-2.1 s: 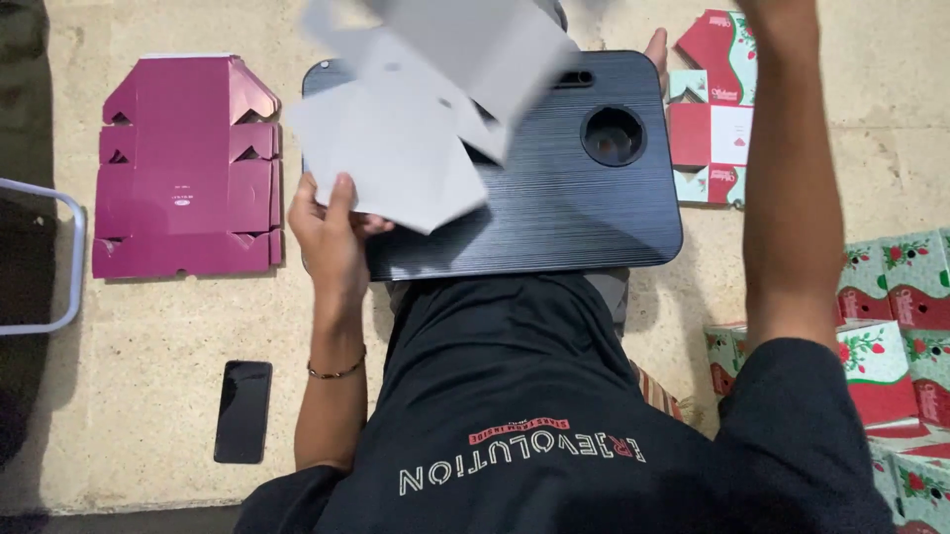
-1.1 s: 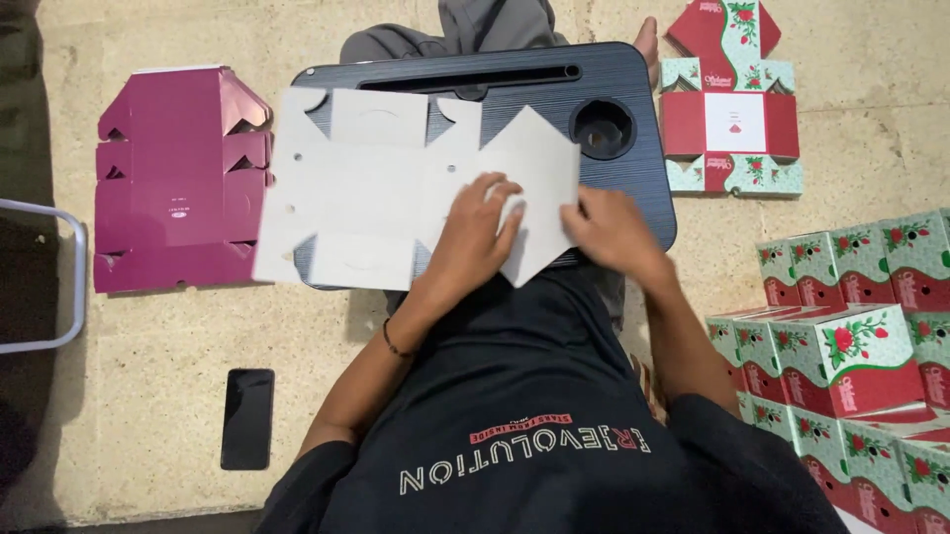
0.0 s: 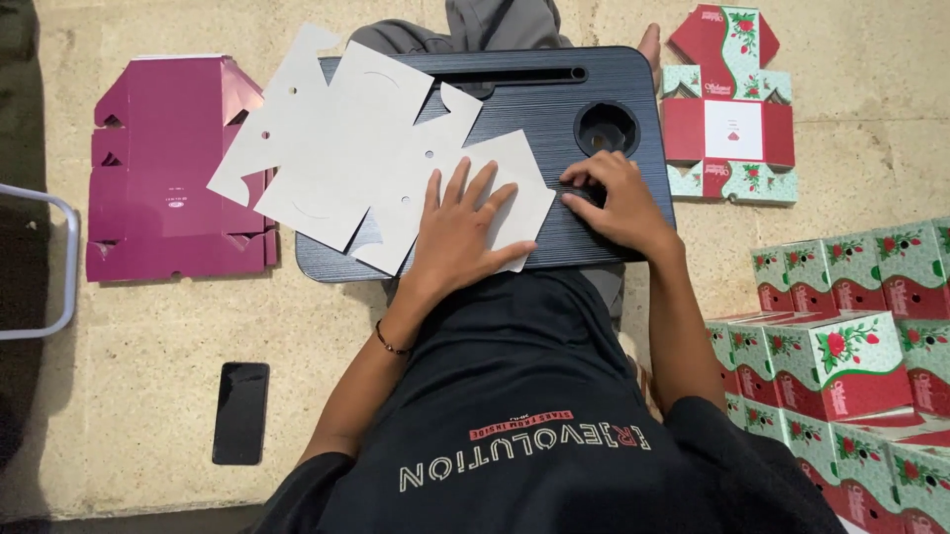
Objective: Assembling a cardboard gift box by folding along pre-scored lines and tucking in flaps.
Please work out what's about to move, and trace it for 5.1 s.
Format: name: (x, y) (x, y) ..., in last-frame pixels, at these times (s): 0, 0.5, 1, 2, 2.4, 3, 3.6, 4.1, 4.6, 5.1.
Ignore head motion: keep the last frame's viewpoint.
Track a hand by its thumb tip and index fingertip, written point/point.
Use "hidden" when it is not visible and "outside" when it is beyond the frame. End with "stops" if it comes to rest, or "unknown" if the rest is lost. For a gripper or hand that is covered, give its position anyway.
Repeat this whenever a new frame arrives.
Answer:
red and green floral cardboard box blank: (386, 160) (383, 160) (380, 159) (382, 159) (383, 158) (385, 159) (411, 164) (418, 166) (431, 168) (432, 168)
left hand: (536, 248)/(513, 187) (512, 239)/(510, 184) (509, 234)/(515, 192) (494, 224)/(514, 190) (494, 224)/(514, 190) (524, 239)/(497, 236) (533, 234)/(522, 248) (520, 242)/(531, 218) (435, 179)/(434, 160) (473, 203)/(448, 165)
right hand: (554, 205)/(562, 189) (509, 227)/(537, 204) (514, 226)/(535, 199) (514, 226)/(541, 194) (538, 187)/(566, 171) (541, 181)/(566, 178) (537, 191)/(556, 231) (530, 199)/(542, 238) (517, 214)/(536, 211) (521, 203)/(544, 206)

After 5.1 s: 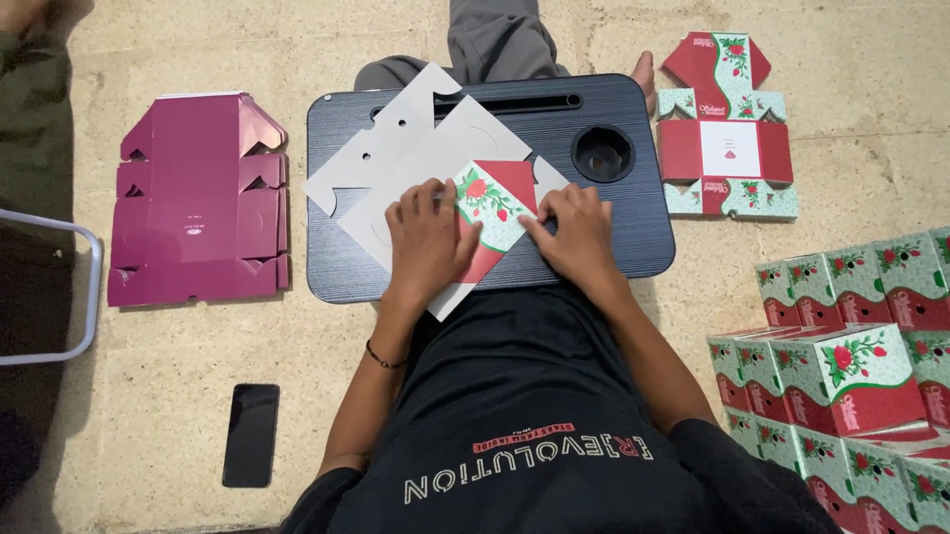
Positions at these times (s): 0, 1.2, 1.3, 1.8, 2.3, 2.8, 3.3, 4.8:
red and green floral cardboard box blank: (436, 190) (434, 191) (435, 191) (435, 192) (435, 193) (438, 194) (448, 166) (456, 157)
left hand: (476, 222)/(452, 187) (482, 228)/(460, 188) (482, 228)/(460, 189) (481, 229)/(460, 189) (481, 229)/(459, 190) (505, 272)/(466, 197) (454, 220)/(437, 205) (468, 270)/(444, 191)
right hand: (522, 222)/(545, 224) (497, 250)/(524, 237) (514, 226)/(536, 223) (499, 247)/(525, 238) (493, 259)/(520, 246) (536, 197)/(564, 178) (483, 280)/(482, 267) (562, 125)/(567, 104)

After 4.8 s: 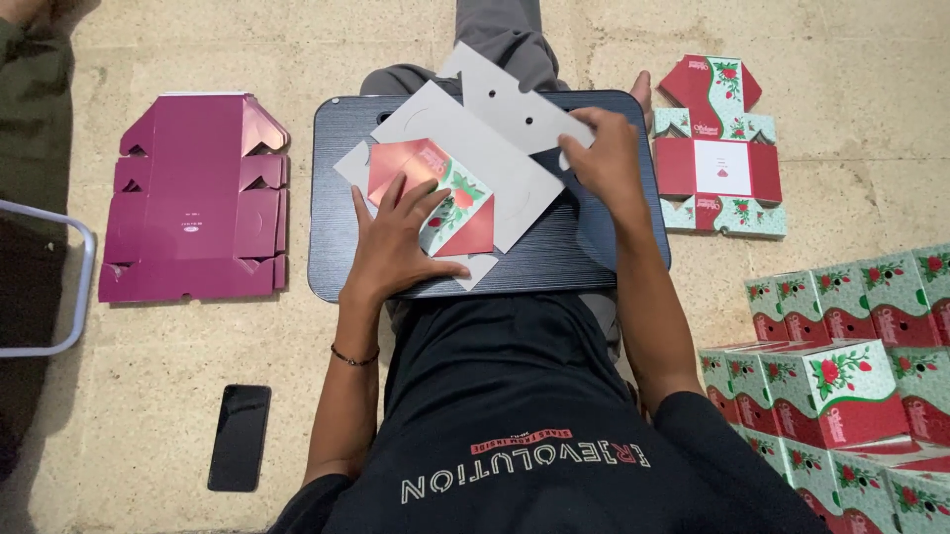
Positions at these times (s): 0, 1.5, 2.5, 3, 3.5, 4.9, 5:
red and green floral cardboard box blank: (463, 163) (471, 193) (468, 194) (469, 194) (468, 193) (477, 192) (473, 185)
left hand: (472, 273)/(451, 195) (495, 238)/(498, 202) (501, 233)/(492, 198) (501, 234)/(495, 200) (501, 234)/(496, 200) (417, 180)/(420, 192) (391, 170)/(402, 179)
right hand: (566, 137)/(571, 117) (527, 210)/(529, 175) (515, 218)/(521, 183) (520, 208)/(542, 159) (521, 209)/(538, 160) (493, 256)/(529, 185) (481, 291)/(520, 195)

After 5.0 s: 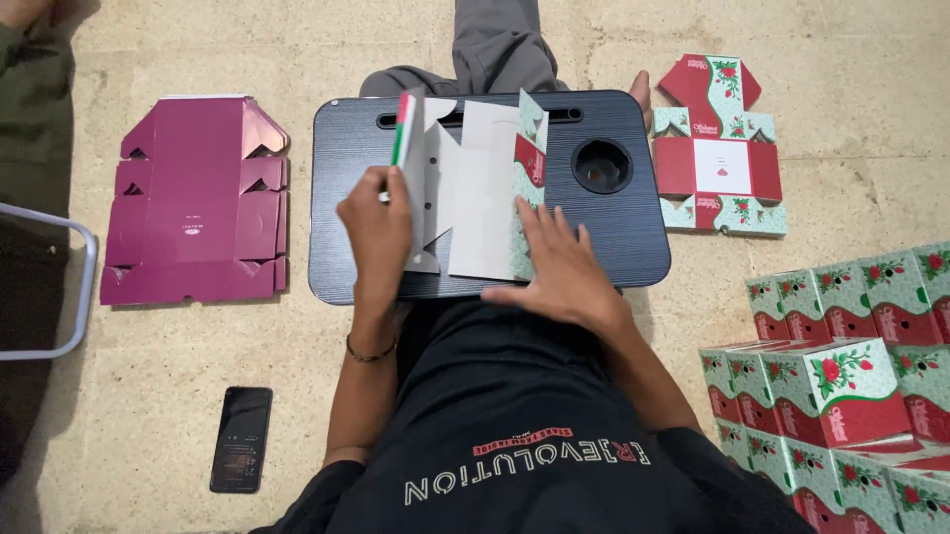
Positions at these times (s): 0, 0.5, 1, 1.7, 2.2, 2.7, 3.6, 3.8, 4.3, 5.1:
red and green floral cardboard box blank: (472, 187) (498, 166) (475, 163) (469, 192) (469, 196) (471, 197) (469, 198) (466, 197) (466, 198) (454, 187)
left hand: (390, 173)/(402, 182) (363, 196)/(359, 175) (399, 203)/(402, 189) (443, 206)/(423, 195) (468, 212)/(447, 180) (470, 215)/(448, 180) (469, 214)/(449, 180) (469, 215)/(448, 180) (468, 215)/(447, 180) (419, 203)/(411, 155)
right hand: (481, 293)/(519, 197) (638, 167)/(625, 157) (450, 243)/(431, 227) (507, 241)/(514, 219) (525, 196)/(547, 200) (529, 203)/(560, 194) (513, 239)/(541, 214) (522, 216)/(554, 196) (515, 236)/(542, 223) (485, 313)/(491, 223)

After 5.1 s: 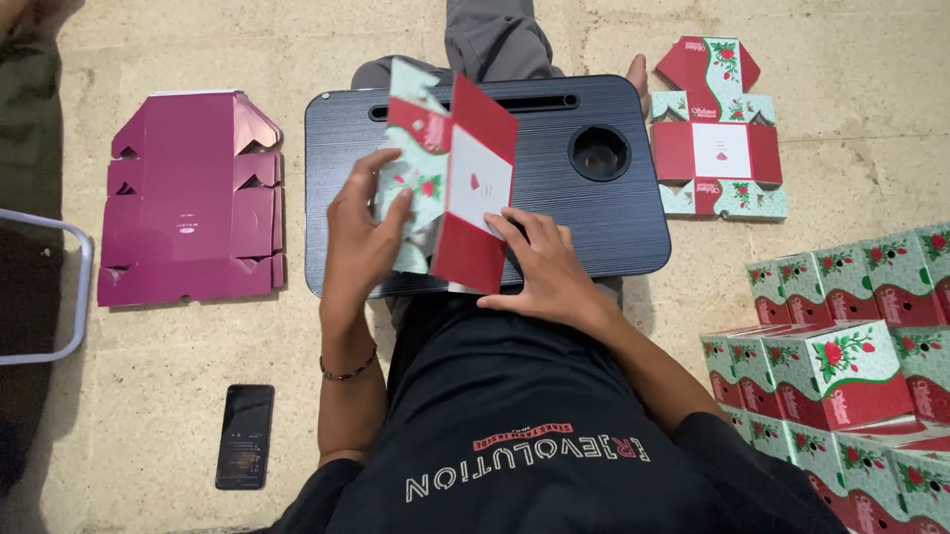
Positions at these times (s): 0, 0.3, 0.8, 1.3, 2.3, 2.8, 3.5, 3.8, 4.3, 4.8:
red and green floral cardboard box blank: (448, 178) (481, 176) (527, 181) (528, 186) (508, 138) stops
left hand: (413, 195)/(403, 146) (438, 216)/(451, 153) (476, 281)/(469, 260) (472, 250)/(464, 227) (488, 266)/(481, 267) (476, 266)/(489, 243) (468, 256)/(481, 236) stops
right hand: (483, 305)/(488, 214) (544, 223)/(549, 222) (617, 158)/(611, 150) (596, 218)/(629, 181) (526, 218)/(517, 205) (499, 226)/(508, 178) (507, 202)/(525, 156) (482, 242)/(499, 168) (484, 240)/(499, 166) (486, 234)/(502, 165)

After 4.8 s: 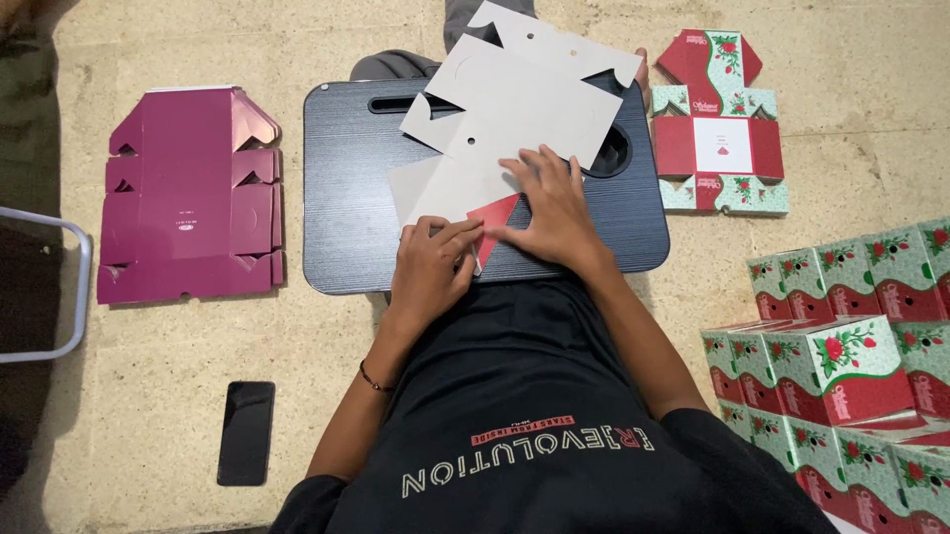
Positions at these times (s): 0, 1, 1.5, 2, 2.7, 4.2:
red and green floral cardboard box blank: (506, 136) (537, 158) stops
left hand: (469, 250)/(482, 232) (479, 271)/(483, 254) (486, 252)/(508, 226) stops
right hand: (486, 230)/(502, 161) (532, 215)/(533, 191) (523, 222)/(535, 176) (505, 238)/(510, 188) (508, 239)/(515, 189) (519, 222)/(529, 180)

